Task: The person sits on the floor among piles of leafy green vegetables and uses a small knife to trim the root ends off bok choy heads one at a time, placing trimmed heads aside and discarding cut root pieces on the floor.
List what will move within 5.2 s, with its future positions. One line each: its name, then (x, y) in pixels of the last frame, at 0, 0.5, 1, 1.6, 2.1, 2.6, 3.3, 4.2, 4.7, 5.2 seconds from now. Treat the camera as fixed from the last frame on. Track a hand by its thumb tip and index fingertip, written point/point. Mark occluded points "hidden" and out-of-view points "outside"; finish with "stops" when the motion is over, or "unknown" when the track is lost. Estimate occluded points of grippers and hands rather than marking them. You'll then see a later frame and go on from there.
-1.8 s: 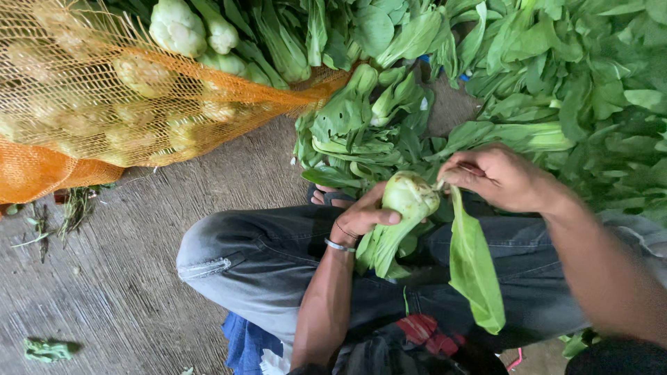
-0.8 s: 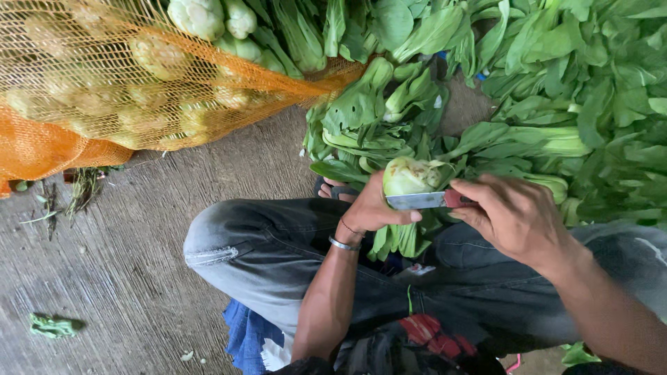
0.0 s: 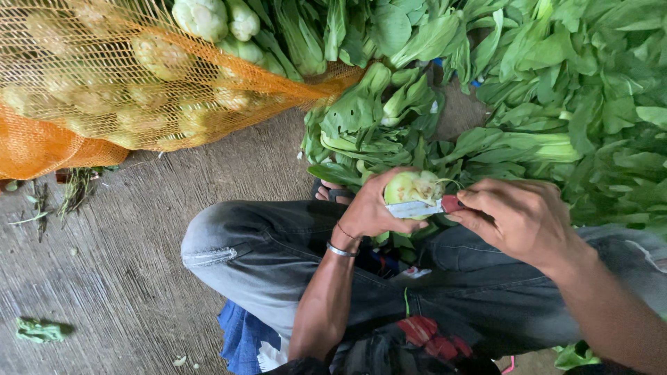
small red-handled knife: (436, 206) (453, 181) (471, 182) (434, 223) (635, 158) (419, 123) (464, 138) (458, 167) (443, 179) (470, 152)
bok choy head with browned base: (409, 196) (413, 207) (407, 196) (429, 193) hidden hidden hidden hidden hidden hidden
small bok choy head: (403, 97) (403, 97) (403, 97) (403, 97) (403, 97) (403, 97) (438, 104) (404, 199) (421, 206) (387, 188)
left hand: (423, 229)/(422, 177) (423, 242)/(424, 195) (416, 197)/(411, 166) (424, 212)/(424, 177) (416, 192)/(410, 170) (328, 153)/(327, 152) (395, 163)/(377, 136) (393, 173)/(407, 154) (433, 216)/(428, 162) (403, 199)/(405, 159)
right hand: (453, 218)/(464, 199) (476, 192)/(483, 179) (446, 200)/(442, 186) (455, 182)/(430, 179) outside (397, 123)/(407, 118) (454, 105)/(448, 122) (428, 190)/(440, 167) (431, 203)/(443, 169) (461, 182)/(469, 145)

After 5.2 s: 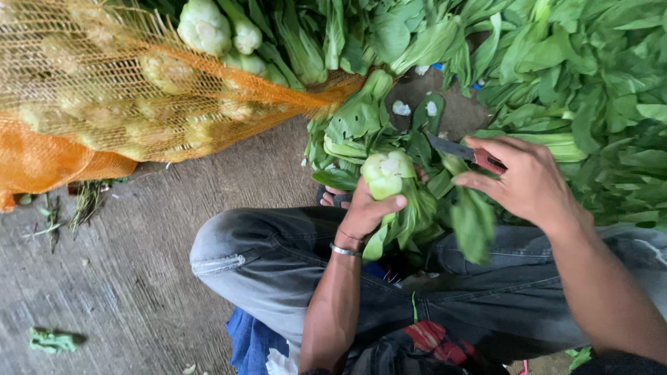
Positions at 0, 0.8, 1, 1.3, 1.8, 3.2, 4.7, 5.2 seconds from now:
small red-handled knife: (471, 154) (419, 203) (455, 155) (437, 171) (425, 227) (422, 142) (470, 189) (462, 171)
small bok choy head: (391, 193) (406, 200) (412, 214) (399, 193) (406, 193) hidden hidden hidden
bok choy head with holey leaf: (363, 108) (363, 108) (363, 108) (363, 108) (363, 108) (363, 108) (422, 180) (414, 176)
left hand: (406, 202)/(407, 163) (421, 221)/(422, 195) (424, 236)/(433, 206) (408, 191)/(408, 164) (416, 194)/(397, 161) (425, 198)/(415, 189) (447, 209)/(412, 149) (438, 202)/(393, 144)
right hand: (464, 184)/(470, 148) (426, 210)/(451, 197) (464, 168)/(483, 171) (450, 182)/(440, 176) (415, 187)/(408, 188) (399, 146)/(410, 142) (477, 205)/(493, 188) (431, 198)/(459, 166)

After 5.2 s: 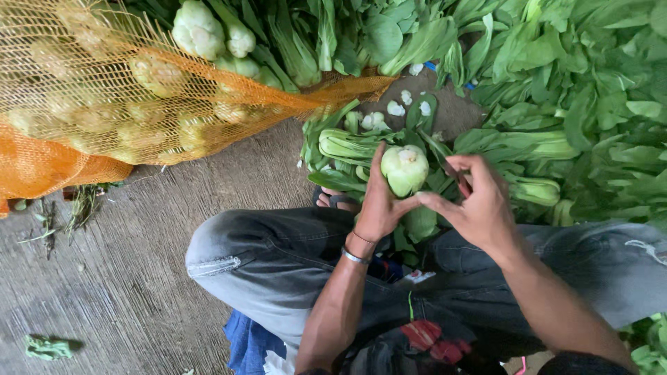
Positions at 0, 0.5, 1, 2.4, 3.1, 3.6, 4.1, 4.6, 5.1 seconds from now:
small red-handled knife: (450, 169) (447, 175) (462, 165) (426, 203) (407, 216) (616, 204) (436, 181) (367, 150) (407, 164)
bok choy head with holey leaf: (405, 175) (418, 185) (391, 177) (411, 198) (383, 210) outside hidden hidden hidden
plump bok choy head: (352, 146) (352, 146) (352, 146) (352, 146) (352, 146) (352, 146) (352, 146) (351, 148) (367, 144)
left hand: (429, 200)/(383, 144) (430, 207)/(406, 157) (413, 201)/(389, 152) (424, 219)/(412, 176) (366, 167)/(364, 159) (390, 180)/(375, 161) (341, 164)/(334, 157) (284, 171)/(286, 169) (362, 154)/(351, 152)
right hand: (421, 196)/(447, 164) (428, 193)/(441, 163) (450, 199)/(455, 164) (439, 201)/(458, 190) (391, 209)/(384, 203) outside (434, 153)/(433, 144) (359, 170)/(368, 133) (392, 179)/(407, 159)

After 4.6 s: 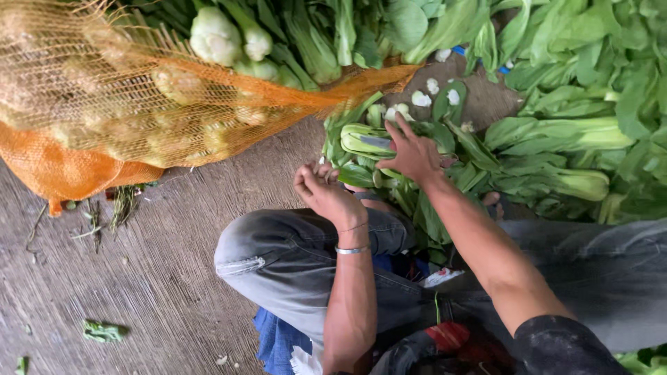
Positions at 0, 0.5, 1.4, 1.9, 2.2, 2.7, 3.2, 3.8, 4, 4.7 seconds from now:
small red-handled knife: (390, 144) (432, 160) (495, 207) (495, 192) (501, 167) (476, 163) (472, 152) (442, 198) (442, 198) (452, 198)
plump bok choy head: (373, 143) (390, 139) (429, 180) (390, 158) (401, 161) (435, 191) (421, 172) (422, 189) (423, 188) (429, 199)
left hand: (305, 171)/(307, 168) (384, 150)/(373, 147) (424, 195)/(427, 164) (402, 180)/(416, 165) (411, 174)/(392, 145) (448, 220)/(430, 170) (442, 196)/(399, 153) (445, 213)/(429, 160) (443, 214)/(432, 167) (439, 224)/(428, 170)
right hand: (382, 165)/(391, 126) (416, 176)/(432, 154) (455, 216)/(479, 183) (457, 204)/(482, 180) (468, 193)/(492, 174) (453, 202)/(443, 157) (442, 187)/(470, 151) (451, 209)/(463, 185) (452, 210)/(461, 188) (464, 206)/(467, 186)

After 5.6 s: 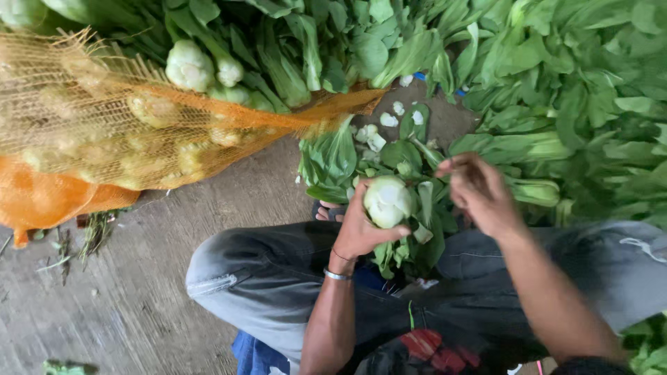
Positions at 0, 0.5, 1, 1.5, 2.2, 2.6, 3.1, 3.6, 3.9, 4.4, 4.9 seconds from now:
small red-handled knife: (454, 182) (393, 248) outside (435, 150) (325, 107) (324, 124) (368, 99) (497, 205) (489, 207) (459, 163) (433, 175)
plump bok choy head: (389, 208) (378, 207) outside hidden hidden hidden hidden hidden hidden hidden hidden
large bok choy head: (283, 71) (283, 71) (283, 71) (283, 71) (283, 71) (287, 66) (308, 44) (400, 180) (415, 192) (395, 204) (405, 193)
left hand: (403, 227)/(386, 182) (379, 191)/(369, 174) (404, 215)/(405, 194) (409, 210)/(404, 188) (341, 171)/(339, 169) (343, 169)/(343, 167) (352, 162)/(345, 159) (414, 207)/(410, 163) (417, 217)/(403, 178) (383, 193)/(389, 167) (421, 220)/(394, 162)
right hand: (450, 179)/(440, 170) (382, 206)/(375, 203) outside (426, 121)/(423, 114) (290, 96)/(321, 75) (285, 96)/(323, 74) (319, 71)/(340, 53) (439, 167)/(433, 170) (437, 166)/(443, 177) (433, 187)/(448, 155) (410, 206)/(417, 160)

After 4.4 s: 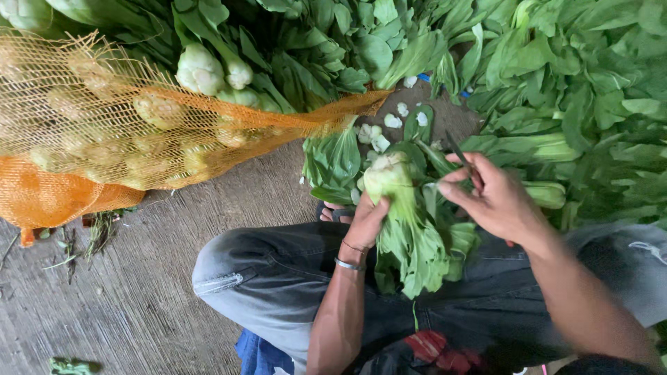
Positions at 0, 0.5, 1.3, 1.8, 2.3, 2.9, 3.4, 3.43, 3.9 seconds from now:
small red-handled knife: (467, 167) (440, 179) (413, 204) (411, 207) (422, 206) (487, 174) (449, 169) (451, 166) (426, 201)
large bok choy head: (401, 208) (412, 197) (392, 190) (395, 193) (400, 203) (407, 211) (387, 203) (382, 203) (391, 213)
left hand: (388, 196)/(395, 170) (427, 225)/(400, 165) (408, 206)/(384, 169) (411, 216)/(392, 174) (414, 227)/(396, 180) (425, 241)/(407, 187) (409, 226)/(375, 176) (406, 225)/(369, 175) (361, 196)/(370, 177)
right hand: (440, 191)/(455, 158) (416, 211)/(424, 163) (422, 211)/(437, 190) (419, 214)/(434, 193) (429, 216)/(442, 194) (484, 185)/(498, 163) (427, 184)/(434, 162) (430, 180)/(438, 160) (400, 217)/(404, 180)

